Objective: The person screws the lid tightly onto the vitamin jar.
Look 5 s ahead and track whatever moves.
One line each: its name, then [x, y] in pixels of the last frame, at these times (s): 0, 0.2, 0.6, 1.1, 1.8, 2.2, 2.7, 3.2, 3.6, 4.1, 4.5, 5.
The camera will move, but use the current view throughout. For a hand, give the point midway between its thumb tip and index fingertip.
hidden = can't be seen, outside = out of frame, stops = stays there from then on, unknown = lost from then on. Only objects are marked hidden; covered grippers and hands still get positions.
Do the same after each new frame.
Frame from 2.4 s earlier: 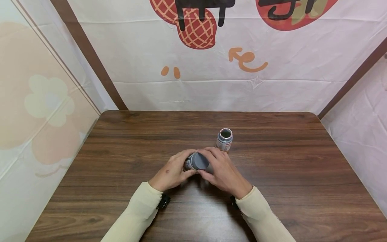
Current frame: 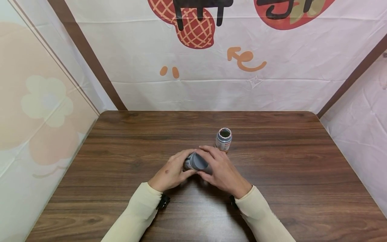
vitamin jar with white and orange label: [188, 164] [188, 164] [188, 164] [188, 164] [188, 164] [189, 164] [189, 164] [191, 162] [190, 160] [186, 157] [182, 151] [183, 143]
gray screw lid: [198, 161] [198, 161] [198, 162] [198, 161] [198, 161] [199, 161] [199, 161] [198, 158] [192, 152] [185, 147] [182, 142] [182, 135]
left hand: [189, 161] [190, 161] [190, 162] [190, 162] [189, 162] [190, 162] [190, 161] [189, 160] [184, 155] [178, 151] [173, 146] [174, 138]
right hand: [189, 162] [189, 163] [189, 162] [189, 161] [190, 162] [190, 161] [190, 161] [194, 159] [190, 165] [185, 165] [180, 160] [178, 152]

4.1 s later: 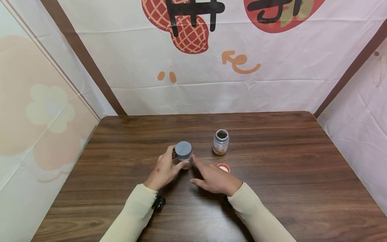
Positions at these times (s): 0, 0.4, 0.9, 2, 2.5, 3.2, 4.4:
vitamin jar with white and orange label: [184, 159] [181, 153] [181, 145] [182, 142] stops
gray screw lid: [183, 149] [180, 145] [180, 137] [180, 133] stops
left hand: [176, 153] [172, 148] [172, 141] [173, 158] [189, 158] [205, 147] [212, 142]
right hand: [183, 167] [179, 162] [177, 154] [179, 158] [189, 168] [204, 172] [211, 173]

